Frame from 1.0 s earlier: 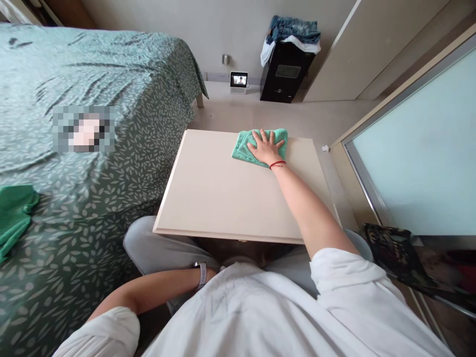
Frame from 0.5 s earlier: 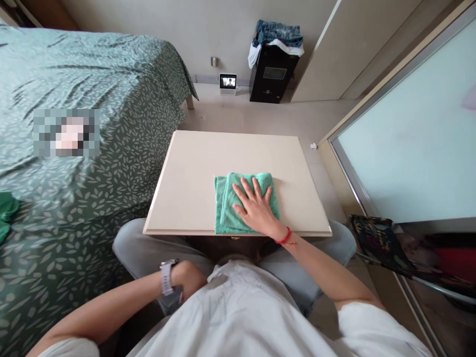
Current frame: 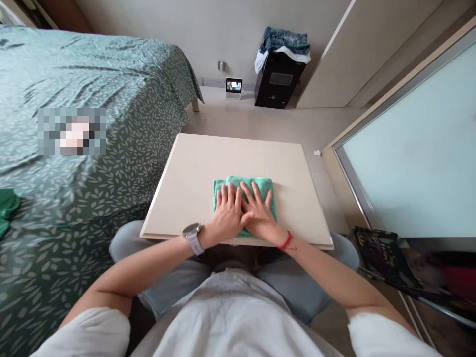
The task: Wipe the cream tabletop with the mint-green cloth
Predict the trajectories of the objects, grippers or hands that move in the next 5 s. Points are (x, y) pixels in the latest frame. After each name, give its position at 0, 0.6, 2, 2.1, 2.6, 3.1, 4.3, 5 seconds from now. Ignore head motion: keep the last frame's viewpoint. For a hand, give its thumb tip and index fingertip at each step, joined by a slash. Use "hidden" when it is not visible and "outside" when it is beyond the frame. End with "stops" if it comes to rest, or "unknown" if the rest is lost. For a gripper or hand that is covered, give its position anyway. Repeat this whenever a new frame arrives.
mint-green cloth: (245, 205) (233, 154) (219, 154) (218, 167) (198, 203) (198, 147) (220, 161) (228, 177)
left hand: (254, 213)/(240, 190) (235, 150)/(233, 139) (219, 148)/(220, 139) (218, 163)/(220, 152) (197, 200)/(196, 184) (194, 138)/(197, 132) (221, 158)/(221, 146) (229, 177)/(230, 164)
right hand: (238, 211)/(231, 190) (227, 156)/(227, 143) (216, 155)/(213, 145) (213, 168)/(211, 156) (191, 211)/(186, 190) (192, 145)/(191, 136) (216, 164)/(212, 152) (223, 183)/(221, 167)

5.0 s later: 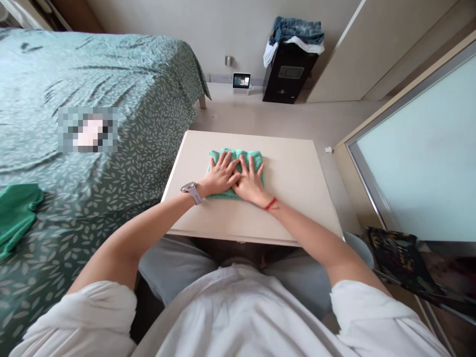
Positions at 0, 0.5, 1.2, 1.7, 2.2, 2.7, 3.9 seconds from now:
mint-green cloth: (236, 174) (247, 203) (252, 149) (262, 219) (265, 163) (266, 154) (276, 151)
left hand: (237, 174)/(238, 160) (252, 206)/(249, 188) (254, 146)/(253, 138) (269, 234)/(263, 205) (268, 162)/(265, 150) (268, 155)/(267, 140) (277, 150)/(285, 135)
right hand: (231, 179)/(229, 163) (242, 209)/(237, 189) (251, 150)/(248, 141) (256, 233)/(249, 210) (262, 166)/(257, 153) (261, 159)/(259, 146) (278, 147)/(275, 137)

